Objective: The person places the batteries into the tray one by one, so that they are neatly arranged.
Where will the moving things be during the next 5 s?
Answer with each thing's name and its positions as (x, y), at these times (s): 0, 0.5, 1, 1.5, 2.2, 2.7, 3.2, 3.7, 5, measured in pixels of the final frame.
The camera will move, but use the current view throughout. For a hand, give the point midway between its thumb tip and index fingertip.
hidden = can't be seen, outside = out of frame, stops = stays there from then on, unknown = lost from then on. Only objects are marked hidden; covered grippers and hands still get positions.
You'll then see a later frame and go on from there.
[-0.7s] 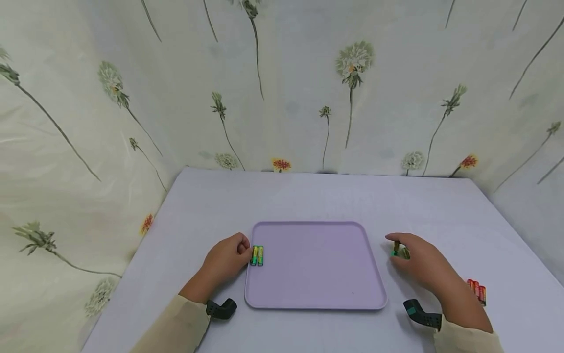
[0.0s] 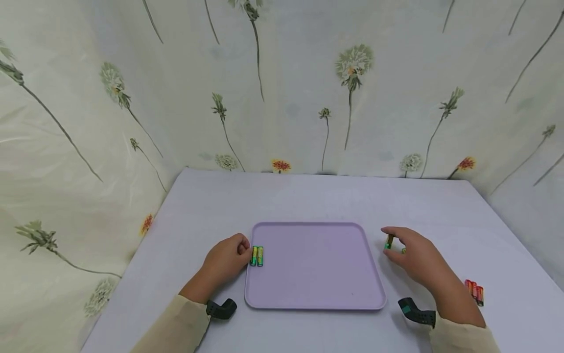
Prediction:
green and yellow battery: (389, 241) (379, 236) (366, 232) (350, 227) (332, 225) (314, 229) (303, 229) (290, 229) (270, 249)
right hand: (389, 239) (381, 234) (369, 229) (355, 225) (337, 223) (318, 227) (307, 227) (294, 228) (275, 244)

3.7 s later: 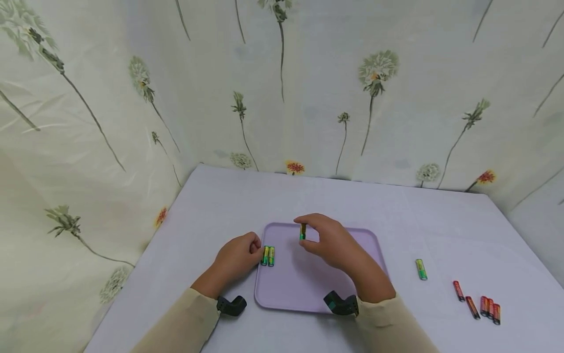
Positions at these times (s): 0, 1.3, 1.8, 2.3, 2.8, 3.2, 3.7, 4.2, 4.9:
green and yellow battery: (303, 231) (281, 250) (282, 253) (276, 257) stops
right hand: (307, 230) (287, 246) (286, 248) (281, 253) (281, 253) (283, 251) (294, 243) (316, 230) (362, 230)

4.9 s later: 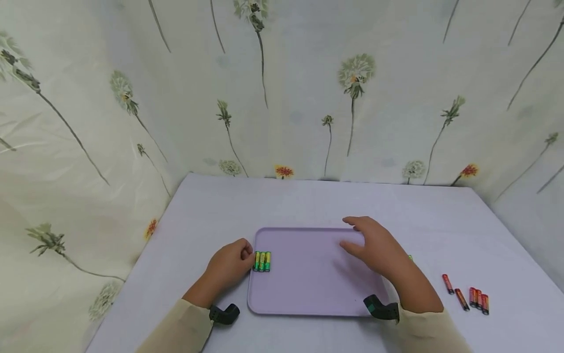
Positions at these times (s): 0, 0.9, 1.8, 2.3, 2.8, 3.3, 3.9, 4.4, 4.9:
green and yellow battery: (411, 259) (411, 259) (411, 259) (418, 266) (418, 264) (412, 257) (408, 253) (404, 250) (402, 248)
right hand: (351, 230) (395, 249) (405, 260) (417, 263) (419, 261) (414, 253) (409, 250) (406, 247) (403, 243)

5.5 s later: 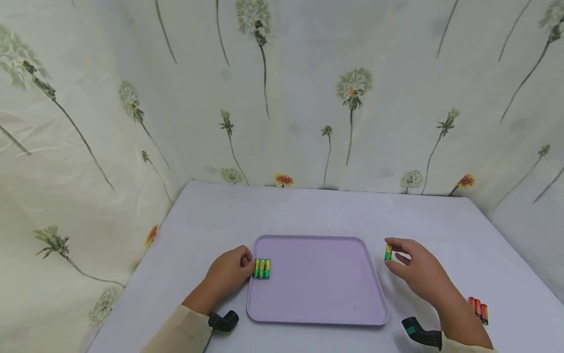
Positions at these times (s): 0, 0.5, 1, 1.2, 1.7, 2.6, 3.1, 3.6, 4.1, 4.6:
green and yellow battery: (388, 252) (378, 250) (365, 246) (361, 246) (350, 246) (324, 246) (313, 248) (301, 250) (296, 252) (286, 258)
right hand: (392, 248) (382, 245) (371, 242) (366, 242) (356, 241) (331, 241) (320, 244) (309, 246) (303, 249) (294, 255)

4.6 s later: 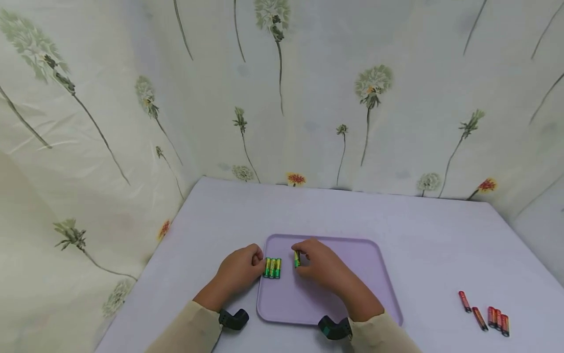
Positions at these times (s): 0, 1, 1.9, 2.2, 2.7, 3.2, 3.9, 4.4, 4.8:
green and yellow battery: (297, 259) (287, 265) stops
right hand: (305, 256) (295, 262) (289, 265) (290, 265) (295, 263) (306, 258) (333, 248) (364, 244) (386, 251)

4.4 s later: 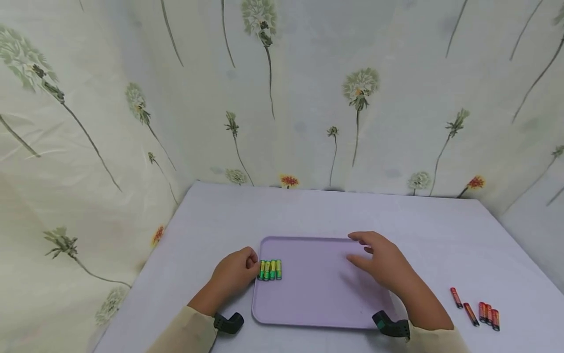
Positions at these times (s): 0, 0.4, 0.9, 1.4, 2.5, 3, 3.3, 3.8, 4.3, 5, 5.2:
right hand: (357, 243) (378, 249) (402, 256) (427, 264) (449, 294) (456, 297) (460, 295) (461, 294) (459, 294) (452, 293) (451, 294)

